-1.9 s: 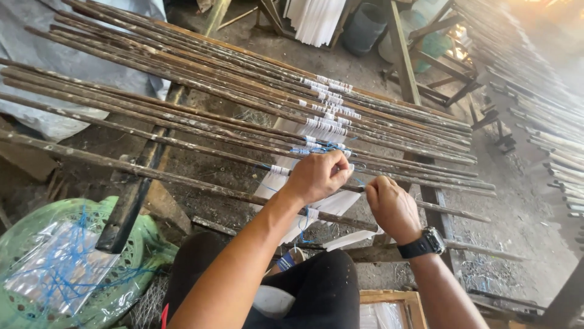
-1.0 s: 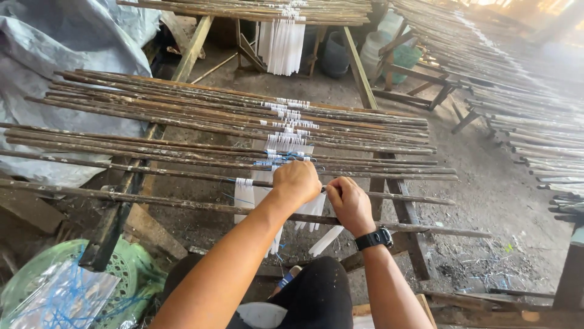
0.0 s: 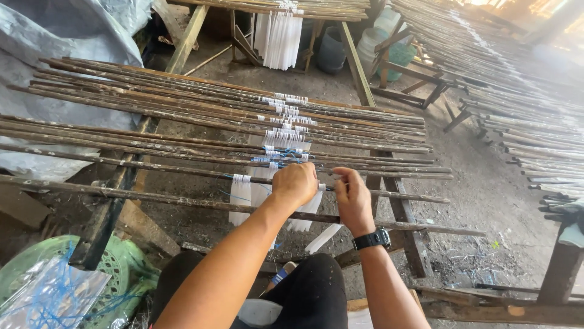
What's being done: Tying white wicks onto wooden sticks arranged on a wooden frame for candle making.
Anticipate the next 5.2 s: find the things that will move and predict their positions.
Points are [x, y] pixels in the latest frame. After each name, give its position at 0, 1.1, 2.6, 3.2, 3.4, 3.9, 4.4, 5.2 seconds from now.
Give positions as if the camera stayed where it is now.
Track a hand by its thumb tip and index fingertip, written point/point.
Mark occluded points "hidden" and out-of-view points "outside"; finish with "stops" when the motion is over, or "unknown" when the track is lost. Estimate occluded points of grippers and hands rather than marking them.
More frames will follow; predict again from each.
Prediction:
wooden stick with two tied candle bundles: [219, 175] [248, 200] stops
short blue string: hidden hidden [387, 193] [379, 190] [378, 193] [380, 193] [367, 220] [351, 220]
left hand: [312, 179]/[312, 185] [297, 188]/[294, 192] [389, 194]/[383, 194] [382, 192]/[376, 196] [381, 194]/[376, 196] [376, 200]/[374, 199] [366, 222]/[361, 226] [365, 254]/[362, 259]
right hand: [340, 182]/[337, 171] [353, 180]/[354, 181] [395, 190]/[397, 195] [382, 188]/[378, 184] [383, 189]/[380, 190] [381, 190]/[380, 194] [374, 224]/[368, 226] [354, 241]/[351, 249]

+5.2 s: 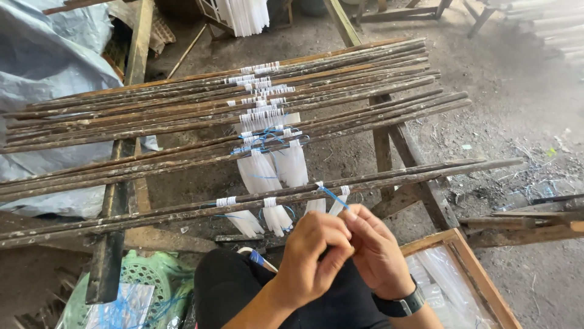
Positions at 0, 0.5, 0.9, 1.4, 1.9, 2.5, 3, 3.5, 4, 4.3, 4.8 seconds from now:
short blue string: [335, 197] [353, 206] [358, 203] [349, 192] [349, 192] [354, 195] [355, 199] [354, 200] [341, 169] [355, 169] [324, 173]
left hand: [345, 242]/[346, 246] [354, 197]/[349, 198] [358, 195]/[356, 198] [342, 180]/[344, 191] [341, 180]/[342, 189] [346, 206]/[353, 195] [349, 216]/[357, 204] [347, 211]/[344, 214] [333, 191]/[328, 167] [340, 189]/[330, 186] [309, 168]/[313, 171]
right hand: [351, 215]/[349, 224] [361, 208]/[358, 213] [367, 203]/[364, 208] [349, 192]/[356, 186] [349, 188]/[349, 189] [361, 200]/[360, 202] [367, 209]/[364, 212] [341, 208]/[339, 196] [337, 185]/[338, 185] [334, 182]/[339, 179] [330, 207]/[326, 200]

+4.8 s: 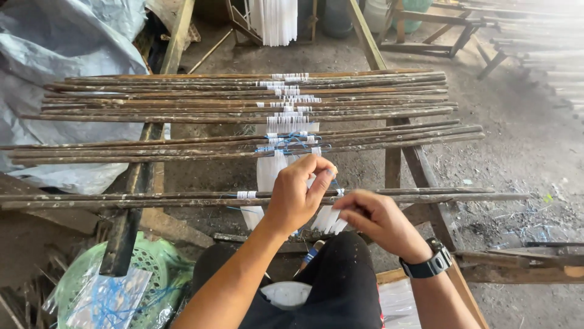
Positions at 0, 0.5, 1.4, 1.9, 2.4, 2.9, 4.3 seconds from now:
wooden stick with two tied candle bundles: [248, 195] [248, 195] [239, 182] [235, 180] [233, 181] [245, 180] [267, 178]
wooden stick with a thick and a thin candle bundle: [269, 202] [269, 202] [269, 202] [269, 202] [269, 202] [268, 195] [281, 193]
short blue string: [336, 183] [347, 191] [324, 171] [297, 161] [329, 172] stops
left hand: [332, 172]/[334, 176] [304, 167]/[301, 175] [241, 176]/[236, 186] [240, 181]/[237, 183] [240, 169]/[232, 175] [238, 170]/[231, 173] [245, 127]/[239, 118]
right hand: [343, 213]/[339, 206] [356, 195]/[352, 205] [317, 150]/[311, 141] [290, 148]/[287, 139] [365, 164]/[368, 157] [374, 179]/[372, 176] [373, 188]/[369, 188]

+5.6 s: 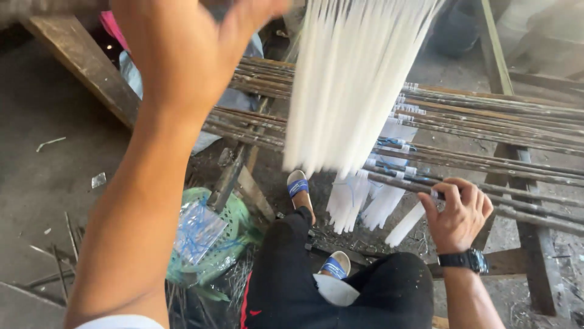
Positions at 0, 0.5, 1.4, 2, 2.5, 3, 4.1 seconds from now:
wooden stick with two tied candle bundles: [376, 171] [356, 161] [347, 160] stops
wooden stick with a thick and a thin candle bundle: [388, 180] [373, 168] [358, 173] [353, 163] [354, 163] [352, 163] [349, 166]
wooden stick with a row of white candles: hidden [368, 185] [355, 181] [334, 183] [335, 184] [331, 183] [325, 185]
right hand: [417, 193]/[436, 191] [418, 198]/[435, 193] [422, 211]/[449, 185] [408, 251]/[414, 236] [450, 196]/[455, 188] [443, 190]/[447, 185] [378, 220]/[388, 216]

